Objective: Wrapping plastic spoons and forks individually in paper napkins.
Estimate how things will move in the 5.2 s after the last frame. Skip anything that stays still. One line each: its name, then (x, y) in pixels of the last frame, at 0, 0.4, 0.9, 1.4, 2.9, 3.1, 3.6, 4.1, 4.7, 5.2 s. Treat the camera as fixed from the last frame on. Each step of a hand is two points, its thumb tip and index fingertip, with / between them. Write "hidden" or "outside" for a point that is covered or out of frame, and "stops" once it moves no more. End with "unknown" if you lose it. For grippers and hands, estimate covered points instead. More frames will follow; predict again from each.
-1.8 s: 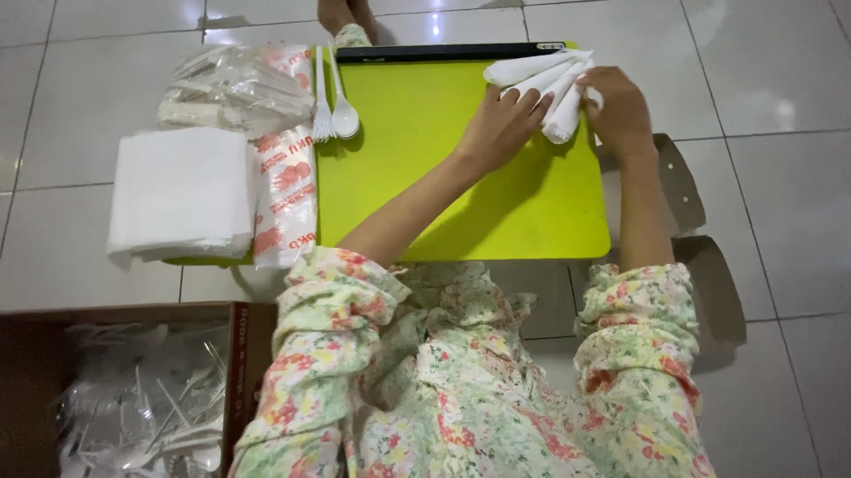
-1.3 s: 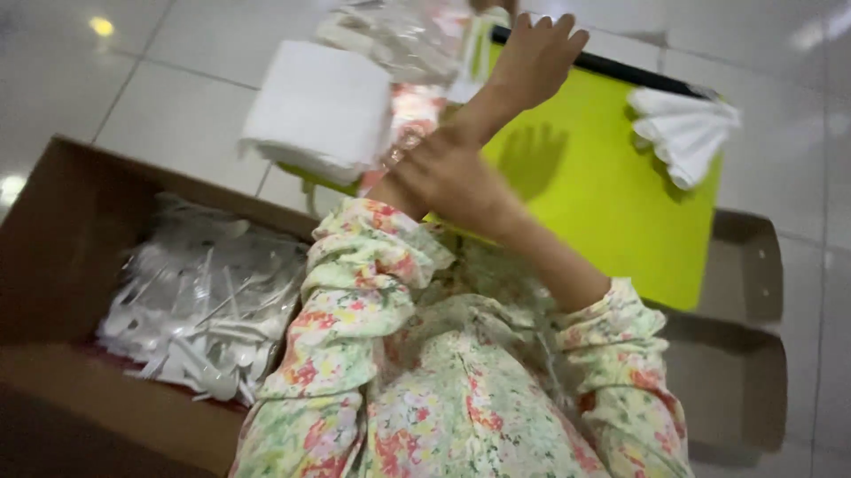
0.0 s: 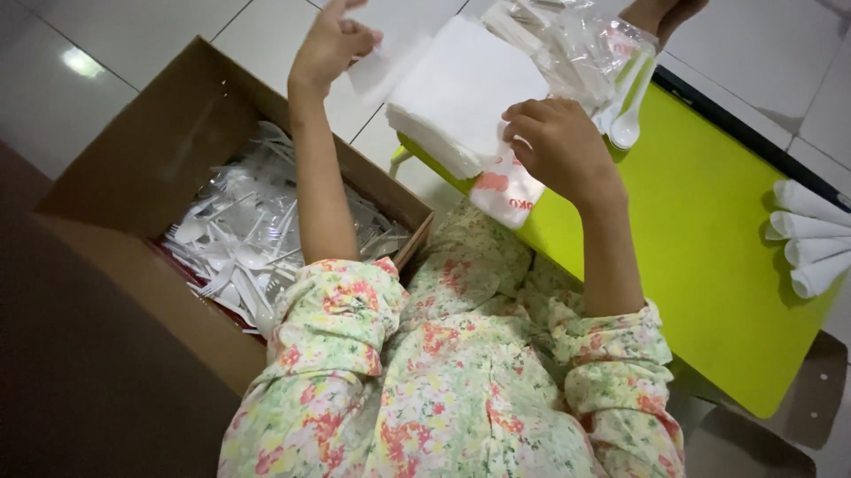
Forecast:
white paper napkin: (392, 69) (456, 62) (525, 100) (649, 127) (724, 255) (718, 252) (692, 218) stops
white plastic spoon: hidden hidden hidden hidden (618, 120) (618, 120) (620, 117) (623, 112) (618, 114) (662, 107)
white plastic fork: hidden hidden hidden hidden (595, 111) (595, 111) (596, 111) (607, 96) (620, 99) (633, 91)
left hand: (379, 36)/(364, 0) (457, 12)/(450, 1) (599, 92)/(685, 76) (635, 470)/outside (603, 217)/(631, 200) (594, 242)/(605, 219) (577, 167)/(592, 156) (596, 130)/(599, 127) (604, 122)/(612, 117) (607, 122)/(629, 112)
right hand: (513, 142)/(511, 141) (500, 92)/(505, 92) (610, 70)/(641, 20) (697, 66)/(688, 59) (687, 189)/(701, 159) (647, 163)/(658, 134) (614, 146)/(612, 142) (617, 146)/(609, 138) (621, 140)/(616, 136) (634, 126)/(631, 120)

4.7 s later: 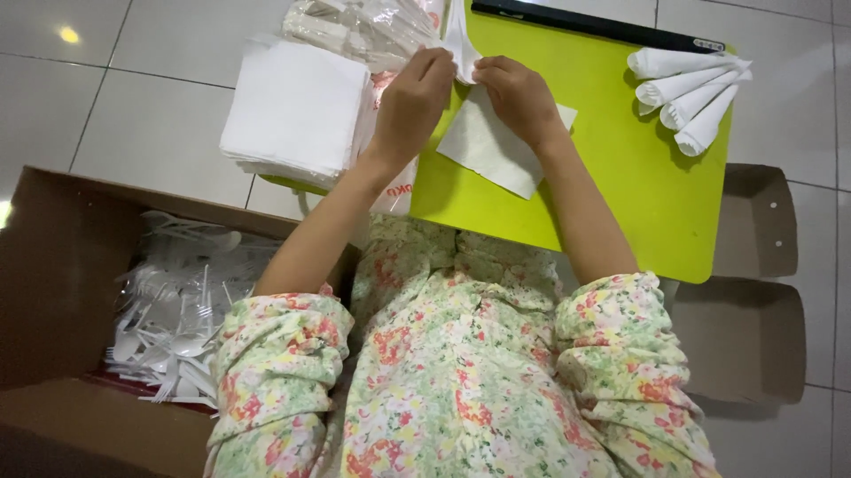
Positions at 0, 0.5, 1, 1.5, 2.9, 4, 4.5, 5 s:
white plastic spoon: (465, 56) (480, 36) (473, 54) (457, 59) (502, 155) (518, 151) (517, 158) (521, 161)
white plastic fork: (452, 42) (455, 31) (463, 54) (453, 58) (500, 155) (515, 151) (514, 159) (518, 162)
left hand: (448, 72)/(450, 64) (447, 71)/(456, 54) (460, 85)/(460, 50) (428, 60)/(430, 37) (476, 156)/(491, 147) (487, 160)/(500, 152) (486, 163)/(492, 160) (494, 165)/(497, 164)
right hand: (483, 78)/(476, 76) (471, 64)/(463, 60) (464, 73)/(462, 71) (488, 79)/(473, 49) (519, 160)/(518, 144) (542, 151)/(547, 142) (560, 143)/(567, 140) (564, 147)/(568, 143)

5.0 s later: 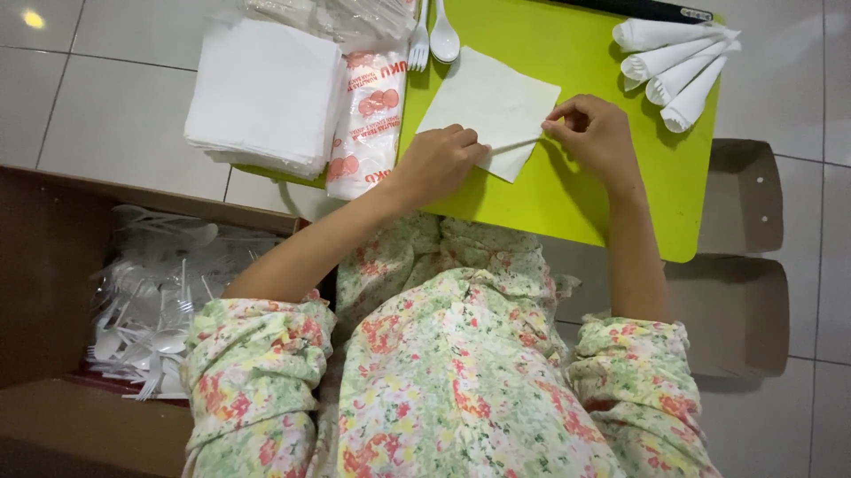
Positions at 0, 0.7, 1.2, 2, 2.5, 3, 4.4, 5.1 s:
white plastic spoon: (505, 147) (504, 144) (506, 143) (503, 144) hidden hidden (461, 137) hidden
left hand: (478, 153)/(481, 151) (478, 150)/(480, 150) (477, 151)/(486, 149) (451, 160)/(485, 146) (455, 158)/(479, 141) (453, 161)/(476, 147) (445, 132)/(449, 122) (443, 122)/(442, 110)
right hand: (548, 133)/(552, 128) (546, 137)/(545, 129) (524, 163)/(530, 121) (527, 155)/(529, 116) (520, 141)/(518, 138) (529, 114)/(532, 104) (528, 137)/(532, 133) (537, 128)/(538, 131)

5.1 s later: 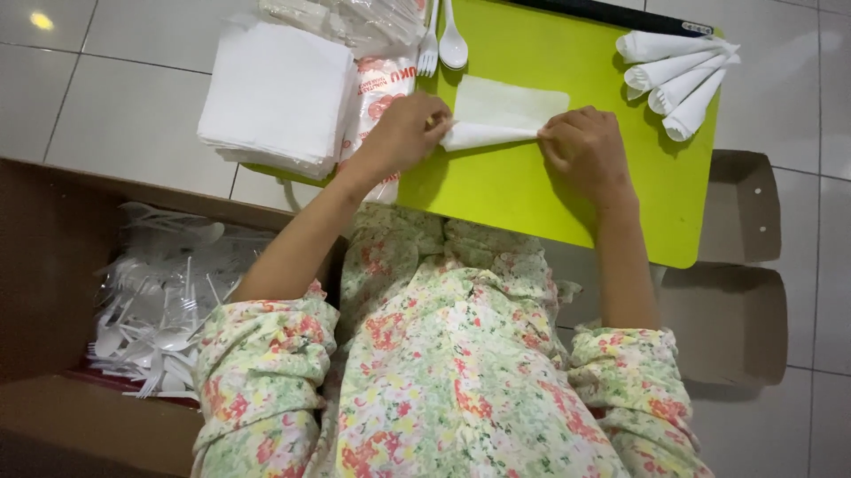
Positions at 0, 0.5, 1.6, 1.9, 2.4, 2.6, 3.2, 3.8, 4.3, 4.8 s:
white paper napkin: (504, 117) (504, 123) (490, 122) (492, 122) (490, 124) (489, 125) (491, 108) (499, 110) (493, 111) (494, 117)
left hand: (447, 127)/(447, 115) (450, 132)/(443, 130) (424, 117)/(436, 102) (434, 119)/(439, 111) (434, 122)/(432, 109) (437, 138)/(436, 118) (447, 91)/(444, 83) (444, 94)/(453, 86) (446, 95)/(439, 105) (456, 108)/(447, 104)
right hand: (540, 135)/(541, 137) (548, 132)/(549, 134) (545, 131)/(542, 124) (542, 131)/(542, 122) (543, 134)/(538, 115) (538, 131)/(538, 115) (543, 129)/(544, 111) (550, 128)/(553, 109) (544, 129)/(549, 111) (540, 129)/(542, 125)

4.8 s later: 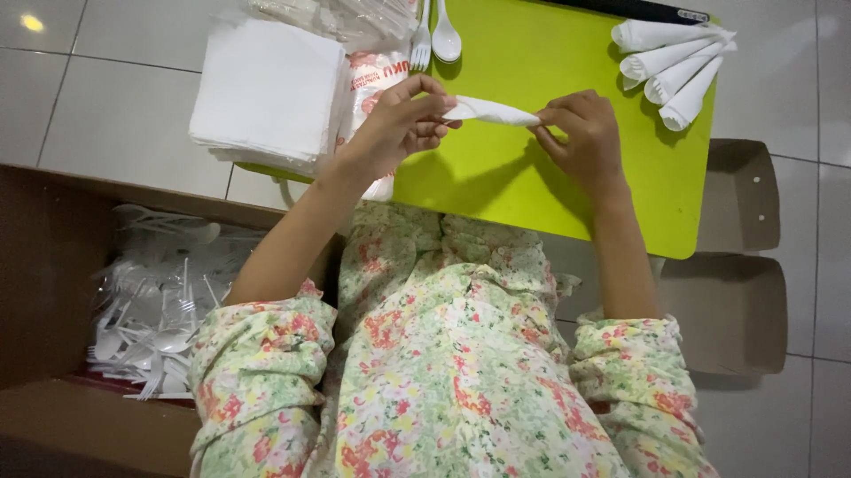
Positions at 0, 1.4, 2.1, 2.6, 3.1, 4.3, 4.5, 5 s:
white paper napkin: (489, 112) (618, 182) (689, 142) (689, 131) (685, 123) stops
white paper napkin: hidden hidden hidden hidden hidden (285, 78) (280, 88) (420, 26)
left hand: (450, 103)/(441, 100) (459, 152)/(461, 139) (456, 152)/(462, 144) (457, 151)/(462, 145) (444, 137)/(453, 132) (281, 110)/(284, 101) (249, 101)/(237, 65) (387, 97)/(341, 12)
right hand: (536, 122)/(538, 118) (671, 173)/(672, 174) (713, 88)/(706, 98) (707, 76)/(705, 79) (740, 91)/(745, 52) (335, 102)/(328, 109) (330, 82)/(320, 73) outside

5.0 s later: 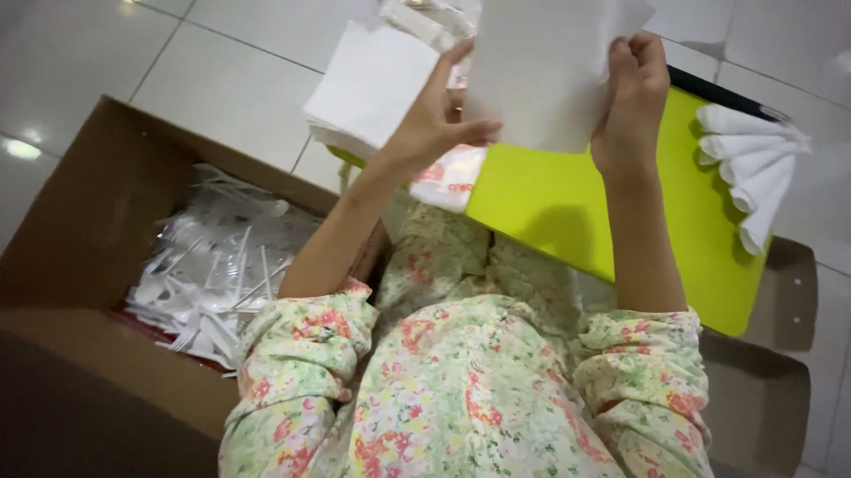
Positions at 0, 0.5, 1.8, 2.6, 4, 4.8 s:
white plastic spoon: hidden hidden (535, 70) (559, 61) (538, 89) (548, 169)
white plastic fork: hidden hidden (515, 68) (540, 67) (532, 87) (544, 168)
white paper napkin: (545, 73) (558, 69) (572, 193) (572, 193) (572, 193) (575, 184)
left hand: (497, 128)/(468, 43) (549, 70)/(591, 7) (497, 104)/(509, 86) (515, 96)/(521, 80) (510, 77)/(497, 35) (518, 161)/(523, 161)
right hand: (620, 50)/(615, 49) (600, 119)/(651, 63) (541, 94)/(536, 91) (531, 103)/(522, 94) (564, 118)/(544, 95) (585, 200)/(606, 191)

